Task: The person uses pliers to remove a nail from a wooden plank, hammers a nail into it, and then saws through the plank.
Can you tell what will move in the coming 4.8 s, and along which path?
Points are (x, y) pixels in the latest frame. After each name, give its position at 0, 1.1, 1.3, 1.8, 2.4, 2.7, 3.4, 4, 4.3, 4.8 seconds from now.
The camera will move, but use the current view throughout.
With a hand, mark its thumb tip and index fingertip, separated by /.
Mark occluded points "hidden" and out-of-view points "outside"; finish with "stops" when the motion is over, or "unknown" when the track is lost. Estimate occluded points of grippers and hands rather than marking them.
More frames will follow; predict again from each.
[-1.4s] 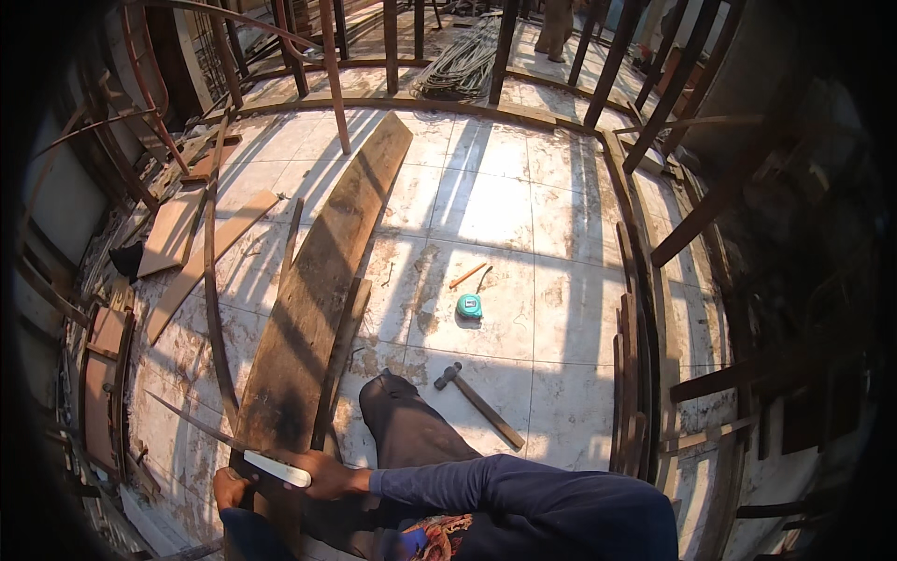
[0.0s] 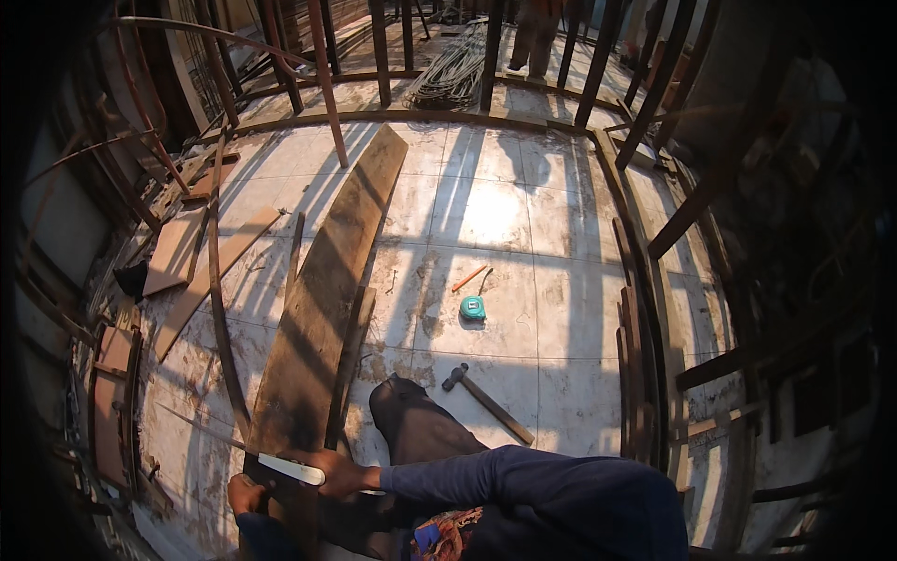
long wide wooden plank: (327, 295) (328, 300) (314, 304) (322, 297) (316, 307) (322, 303) (304, 342) (305, 356) (309, 342) (312, 341)
left hand: (266, 488)/(253, 485) (274, 486)/(259, 482) (267, 488)/(254, 484) (274, 485)/(258, 483) (270, 486)/(256, 484) (270, 485)/(257, 481) (273, 484)/(247, 479) (269, 462)/(257, 478) (263, 470)/(253, 481) (283, 479)/(257, 481)

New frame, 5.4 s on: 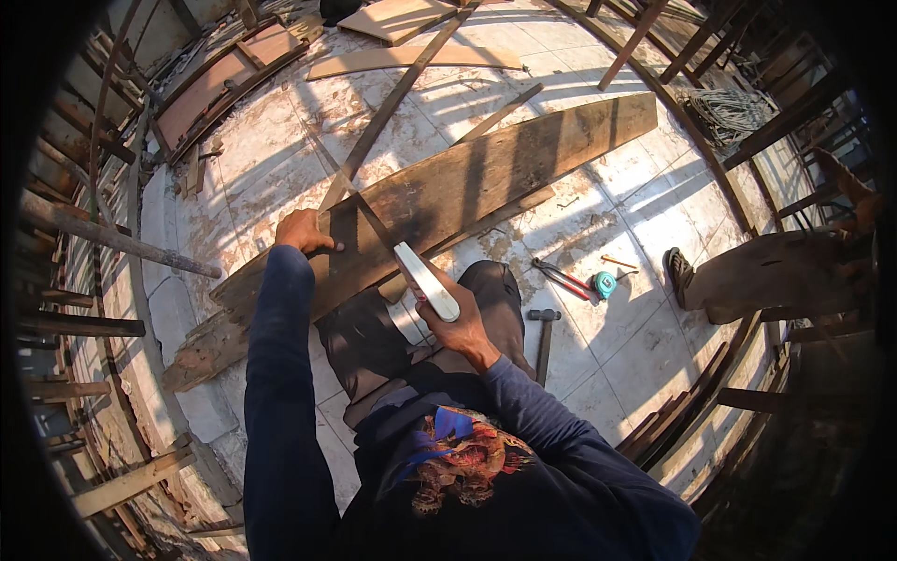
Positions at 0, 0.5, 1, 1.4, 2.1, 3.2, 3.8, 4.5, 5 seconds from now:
handsaw with white handle: (392, 244) (383, 222) (377, 212) (380, 207) (418, 293) (425, 300) (408, 274) (373, 192) (398, 232)
long wide wooden plank: (469, 182) (454, 186) (453, 191) (457, 191) (442, 193) (424, 206) (435, 198) (480, 188) (479, 184)
left hand: (338, 249)/(315, 230) (346, 250)/(322, 231) (348, 248)/(325, 227) (351, 252)/(329, 227) (343, 251)/(317, 229) (345, 255)/(320, 237) (351, 255)/(325, 233) (358, 260)/(332, 239) (351, 253)/(327, 233)
right hand: (424, 311)/(423, 269) (425, 294)/(425, 257) (417, 292)/(417, 253) (414, 288)/(414, 249) (465, 366)/(462, 322) (482, 374)/(481, 345) (457, 341)/(452, 298) (403, 261)/(404, 221) (433, 303)/(432, 264)

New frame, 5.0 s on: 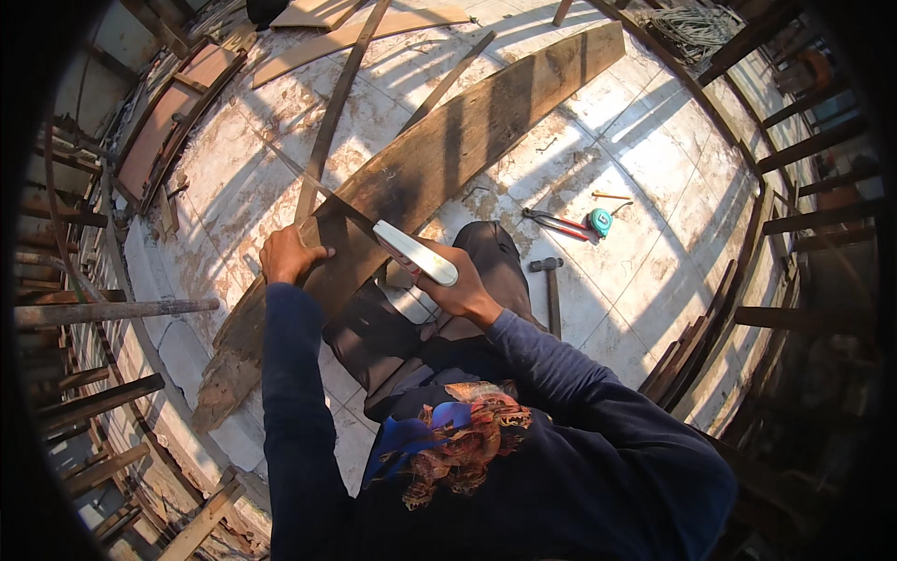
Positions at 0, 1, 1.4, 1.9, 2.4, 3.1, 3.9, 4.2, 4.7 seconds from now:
handsaw with white handle: (369, 224) (336, 181) (386, 270) (402, 275) (406, 281) (330, 185) (430, 302) (343, 217) (338, 209)
long wide wooden plank: (442, 151) (419, 168) (388, 185) (408, 166) (400, 173) (419, 170) (390, 184) (408, 184) (408, 179)
right hand: (421, 288)/(411, 248) (390, 253)/(381, 219) (460, 323)/(444, 287) (468, 324)/(455, 289) (471, 336)/(462, 304) (379, 247)/(372, 214) (497, 363)/(478, 324) (402, 278)/(392, 243) (397, 266)/(386, 231)

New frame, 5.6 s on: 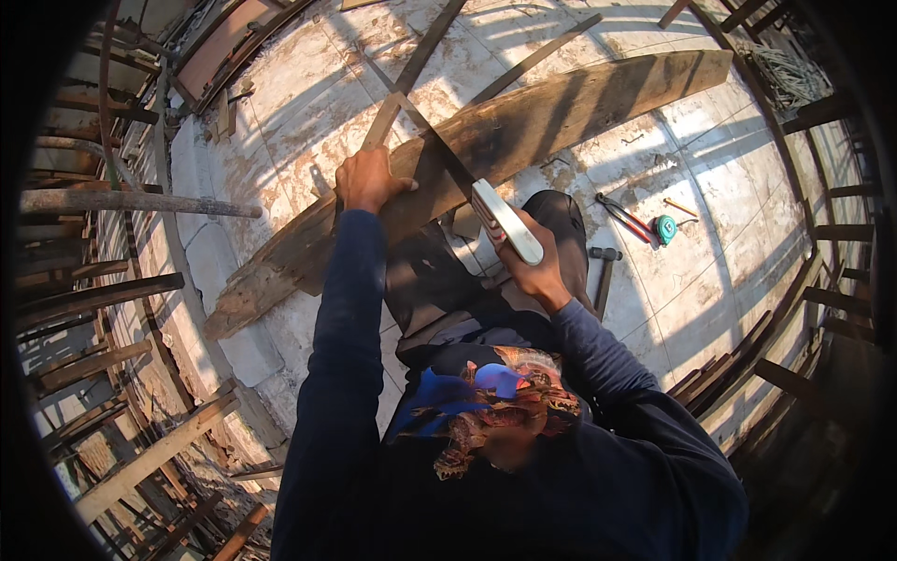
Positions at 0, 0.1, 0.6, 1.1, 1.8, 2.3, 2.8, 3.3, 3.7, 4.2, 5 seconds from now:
handsaw with white handle: (460, 173) (441, 135) (434, 133) (446, 140) (463, 193) (447, 179) (439, 146) (510, 148) (513, 170) (514, 175) (474, 201)
long wide wooden plank: (516, 126) (519, 124) (525, 114) (525, 121) (500, 122) (499, 122) (532, 101) (532, 101) (532, 101) (532, 101) (523, 107)
short wooden offcut: hidden hidden hidden hidden hidden hidden (337, 189) (253, 156) (236, 190) (254, 205) (286, 190)
left hand: (410, 187)/(379, 163) (416, 186)/(385, 163) (410, 178)/(377, 155) (410, 176)/(378, 157) (393, 168)/(367, 152) (392, 171)/(364, 153) (363, 155)/(352, 145) (247, 120)/(231, 97) (230, 147)/(222, 130) (330, 159)/(304, 138) (385, 204)/(356, 201)
right hand: (511, 261)/(507, 223) (477, 207)/(477, 171) (468, 200)/(468, 158) (489, 229)/(488, 193) (509, 267)/(503, 228) (491, 250)/(486, 211) (475, 195)/(473, 183) (565, 229)/(566, 233) (566, 246)/(568, 249) (571, 249)/(567, 251) (521, 268)/(519, 236)

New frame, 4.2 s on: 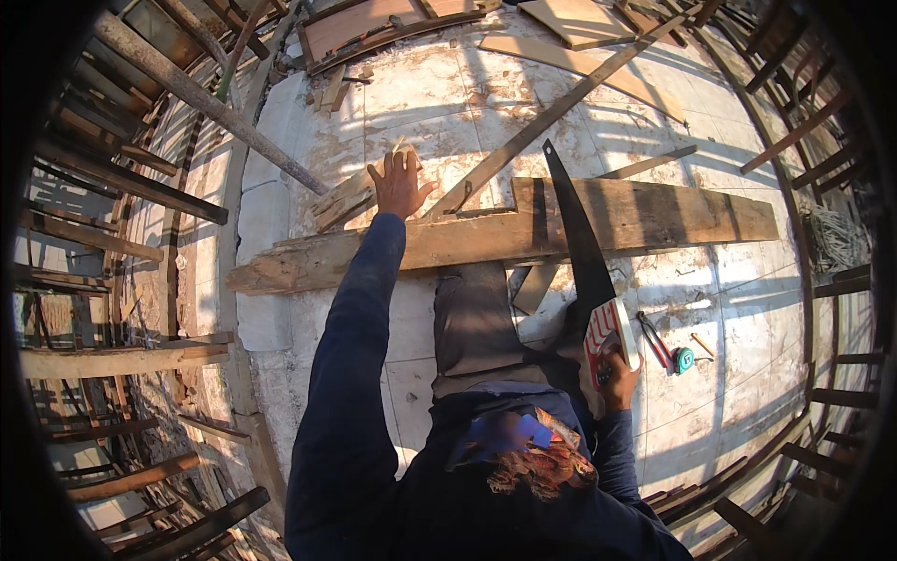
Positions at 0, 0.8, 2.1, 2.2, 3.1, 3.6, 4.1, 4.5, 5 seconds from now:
handsaw with white handle: (590, 273) (554, 283) (530, 251) (537, 275) (528, 244) (532, 250) (531, 254) (520, 209) (522, 211)
long wide wooden plank: (626, 215) (618, 217) (602, 218) (602, 216) (603, 217) (607, 217) (608, 213) (616, 217) (619, 214)
short wooden offcut: (353, 194) (396, 193) stops
left hand: (434, 186)/(419, 155) (467, 250)/(438, 234) (460, 231)/(428, 241) (459, 229)/(427, 240) (462, 232)/(429, 243) (462, 233)/(430, 244) (456, 236)/(424, 246) (465, 235)/(433, 245) (466, 239)/(434, 247)
right hand: (613, 354)/(609, 354) (571, 356)/(577, 328) (551, 315)/(556, 293) (557, 336)/(561, 311) (540, 300)/(547, 277) (544, 307)/(552, 282) (549, 315)/(554, 290) (534, 267)/(540, 254) (537, 264)/(542, 253)

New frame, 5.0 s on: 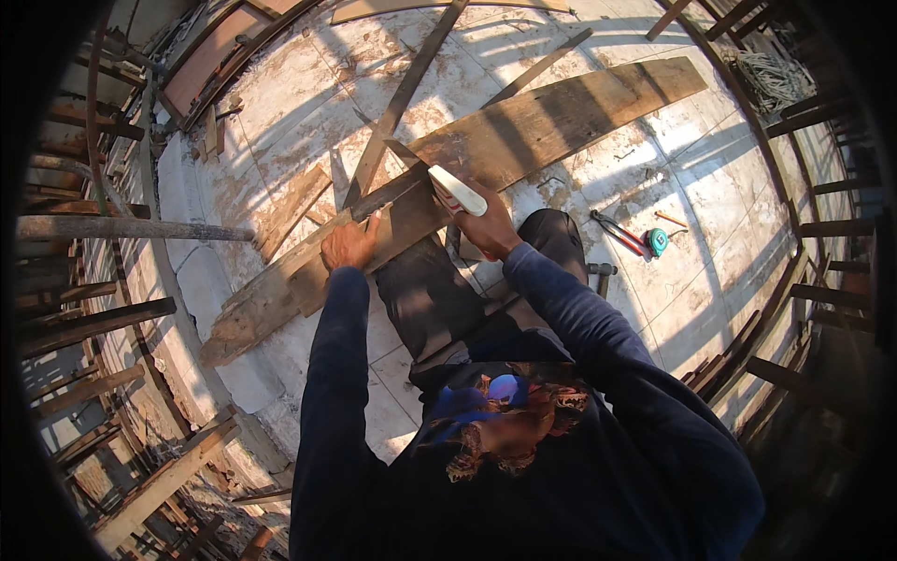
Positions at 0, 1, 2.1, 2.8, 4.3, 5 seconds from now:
handsaw with white handle: (423, 168) (420, 164) (448, 213) (492, 253) (447, 201) (436, 169)
right hand: (460, 216)/(462, 201) (460, 216)/(462, 201) (488, 267)/(486, 242) (546, 320)/(535, 287) (473, 260)/(475, 222) (471, 216)/(469, 197)

